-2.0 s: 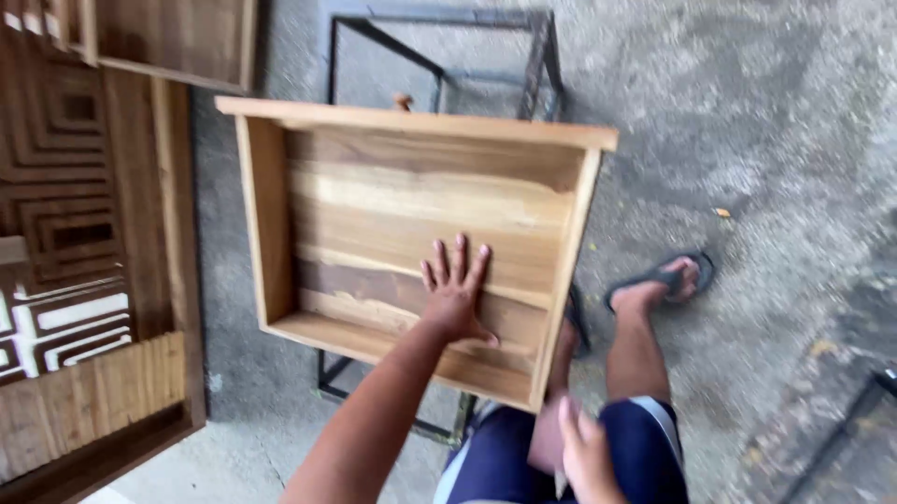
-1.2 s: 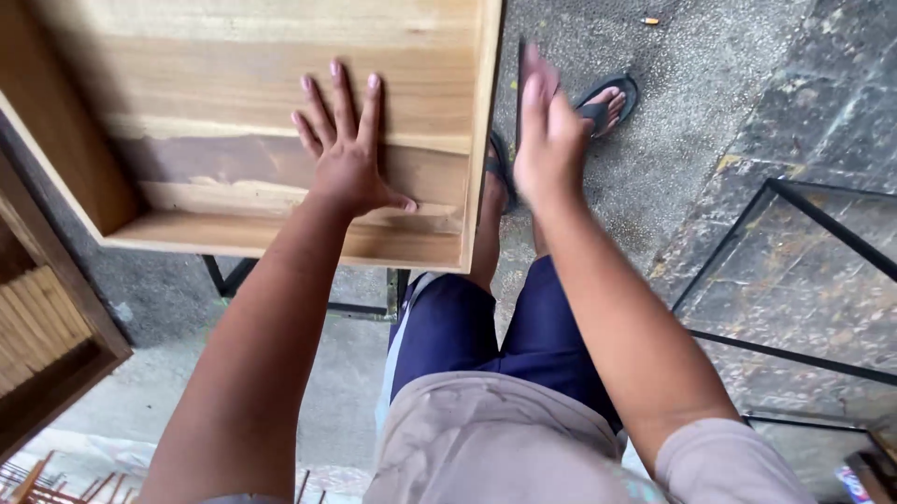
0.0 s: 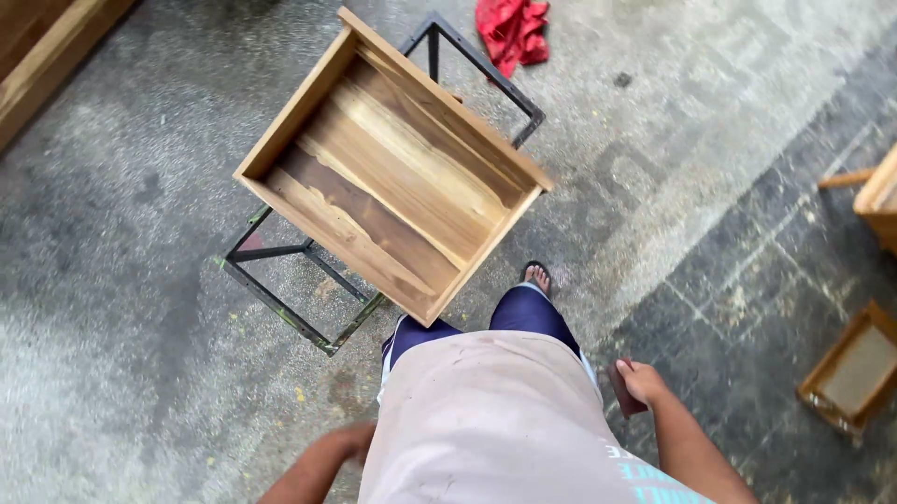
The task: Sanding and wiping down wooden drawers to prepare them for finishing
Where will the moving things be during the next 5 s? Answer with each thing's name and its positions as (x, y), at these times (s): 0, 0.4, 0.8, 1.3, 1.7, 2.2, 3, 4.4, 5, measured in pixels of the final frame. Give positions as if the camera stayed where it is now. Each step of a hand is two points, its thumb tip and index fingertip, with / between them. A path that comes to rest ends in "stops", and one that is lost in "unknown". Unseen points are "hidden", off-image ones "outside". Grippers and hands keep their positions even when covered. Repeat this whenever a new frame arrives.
folded piece of sandpaper: (624, 389) (666, 253) (594, 156) (571, 100) (542, 28) (459, 152) (508, 175) (520, 185) (505, 173)
left hand: (371, 459)/(374, 438) (453, 471)/(447, 463) (458, 310)/(457, 320) (509, 218)/(511, 222) (560, 195)/(558, 202) (516, 178)/(522, 189) (503, 218)/(499, 230) stops
right hand: (616, 357)/(618, 364) (660, 232)/(658, 238) (593, 161)/(597, 167) (573, 103)/(581, 97) (538, 43)/(538, 31) (461, 141)/(457, 154) (503, 170)/(501, 170) (520, 188)/(519, 183) (508, 175)/(505, 174)

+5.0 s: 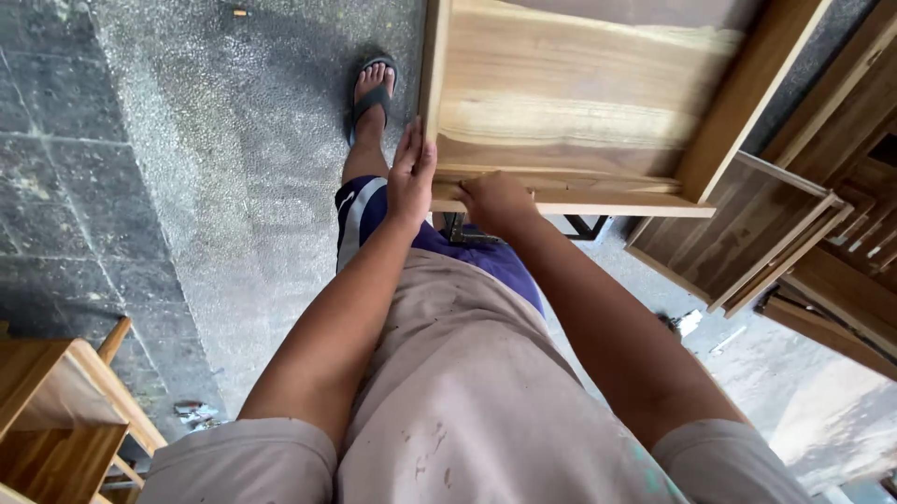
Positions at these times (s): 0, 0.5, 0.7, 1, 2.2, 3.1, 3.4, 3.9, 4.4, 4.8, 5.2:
folded piece of sandpaper: (462, 190) (461, 198) (577, 197) (545, 196) (608, 199) (631, 196) (658, 172) (575, 182) (480, 174) (466, 175) (560, 179)
left hand: (432, 142)/(419, 117) (428, 146)/(417, 120) (432, 146)/(421, 122) (442, 144)/(419, 123) (433, 149)/(415, 142) (435, 151)/(420, 146) (438, 151)/(423, 143) (440, 143)/(424, 135) (418, 145)/(420, 128) stops
right hand: (462, 194)/(460, 187) (469, 197)/(460, 193) (566, 198)/(567, 204) (545, 205)/(546, 195) (603, 212)/(601, 203) (633, 200)/(639, 205) (657, 186)/(658, 186) (567, 176)/(564, 176) (465, 171)/(461, 167) (454, 171)/(450, 169) (555, 170)/(549, 168)

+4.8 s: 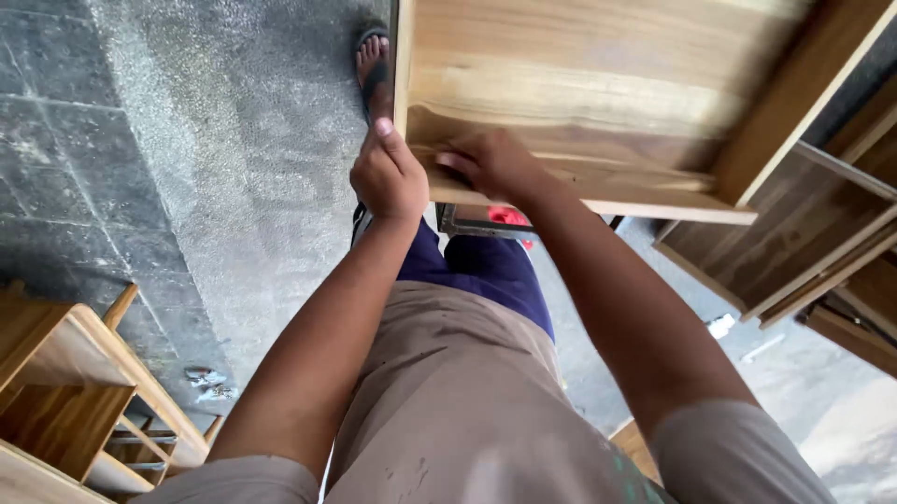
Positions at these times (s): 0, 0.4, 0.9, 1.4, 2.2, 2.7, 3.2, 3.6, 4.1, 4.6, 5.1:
folded piece of sandpaper: (448, 165) (565, 174) (657, 177) (512, 198) (522, 169) (542, 180) (654, 190) (683, 191) (633, 183) (586, 181) (531, 182)
left hand: (379, 123)/(389, 106) (385, 127)/(390, 103) (383, 128)/(390, 106) (427, 154)/(417, 107) (530, 176)/(573, 149) (540, 196)/(548, 166) (653, 209)/(655, 184) (694, 211)/(686, 184) (634, 207)/(634, 188) (592, 202)/(583, 187) (535, 199)/(526, 182)
right hand: (433, 160)/(430, 157) (559, 163)/(554, 160) (651, 178)/(652, 181) (538, 149)/(519, 163) (547, 252)/(549, 251) (582, 215)/(581, 219) (577, 222)/(575, 215) (583, 221)/(587, 214) (562, 208)/(564, 200) stops

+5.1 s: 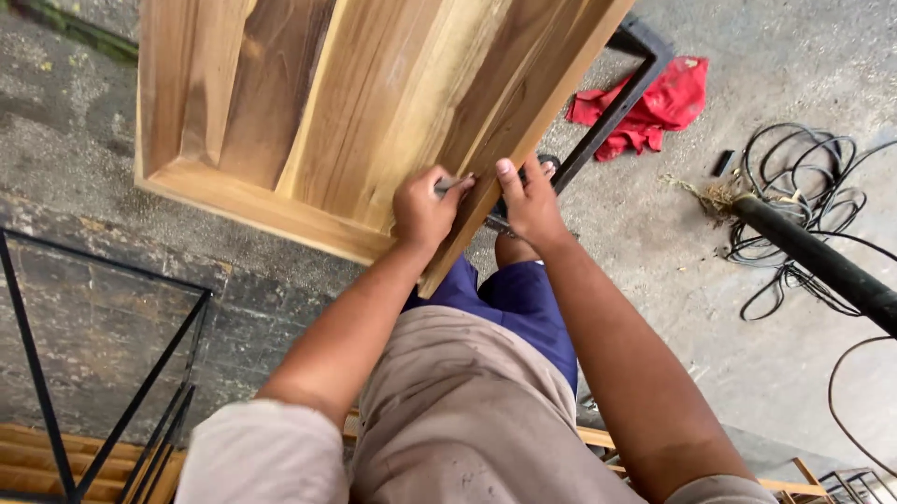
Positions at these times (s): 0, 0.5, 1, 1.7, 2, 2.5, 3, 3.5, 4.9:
folded piece of sandpaper: (450, 185) (427, 220) (418, 251) (417, 217) (428, 229) (427, 232) (426, 226) (419, 210) (432, 231)
left hand: (471, 185)/(446, 192) (437, 222)/(422, 220) (416, 251)/(412, 246) (432, 216)/(414, 209) (430, 260)/(414, 209) (426, 270)/(421, 227) (429, 257)/(414, 229) (430, 252)/(418, 223) (433, 247)/(418, 234)

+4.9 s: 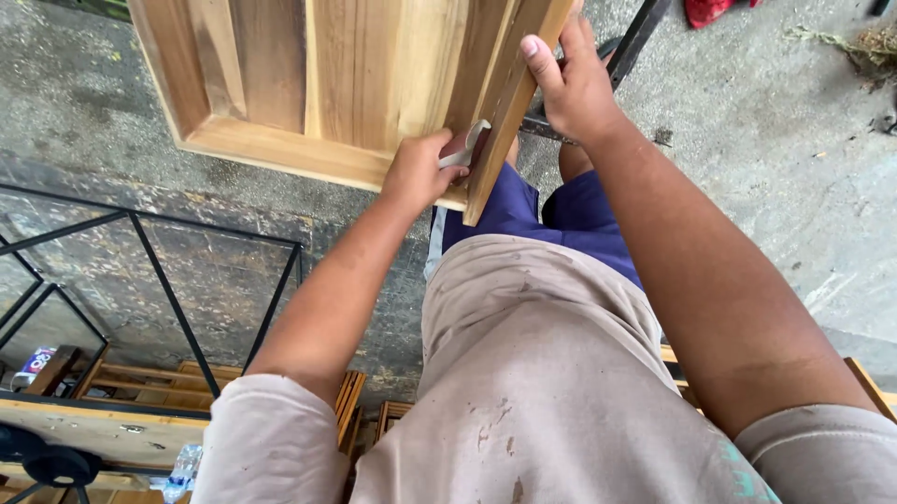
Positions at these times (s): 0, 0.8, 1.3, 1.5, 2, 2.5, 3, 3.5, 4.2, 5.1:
folded piece of sandpaper: (467, 144) (477, 80) (455, 106) (445, 117) (421, 145) (580, 267) (646, 235) (645, 202) outside outside
left hand: (471, 163)/(452, 150) (490, 103)/(471, 88) outside outside (417, 139)/(411, 135) (556, 256)/(511, 206) (574, 207)/(595, 217) (617, 188)/(632, 186) (538, 154)/(484, 144) (526, 162)/(477, 142)
right hand: (534, 41)/(536, 12) (528, 40)/(537, 5) (527, 49)/(548, 0) (528, 48)/(542, 2) (541, 51)/(560, 24) (574, 244)/(571, 232) (699, 292)/(641, 219) (691, 209)/(665, 194) outside outside

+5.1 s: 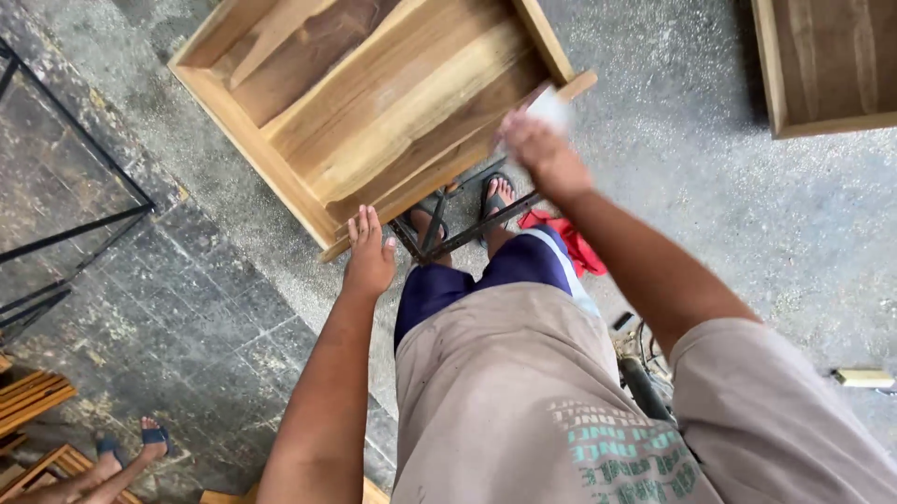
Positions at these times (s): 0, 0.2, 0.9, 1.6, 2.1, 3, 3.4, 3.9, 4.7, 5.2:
folded piece of sandpaper: (544, 112) (582, 107) (479, 170) (389, 215) (376, 217) (383, 249) (500, 259) (353, 321) (311, 291) (336, 251)
left hand: (390, 241)/(371, 210) (392, 241)/(372, 211) (337, 252)/(339, 247) (270, 244)/(327, 243) (262, 244)/(327, 239) (283, 231)/(336, 224) (384, 257)/(392, 256) (347, 327)/(350, 322) (318, 298)/(324, 288) (345, 262)/(326, 244)
right hand: (543, 128)/(529, 111) (517, 134)/(526, 103) (441, 202)/(435, 181) (361, 255)/(354, 236) (360, 248)/(344, 235) (358, 286)/(353, 270) (495, 264)/(494, 254) (341, 322)/(329, 287) (355, 303)/(351, 274) (376, 288)/(372, 225)

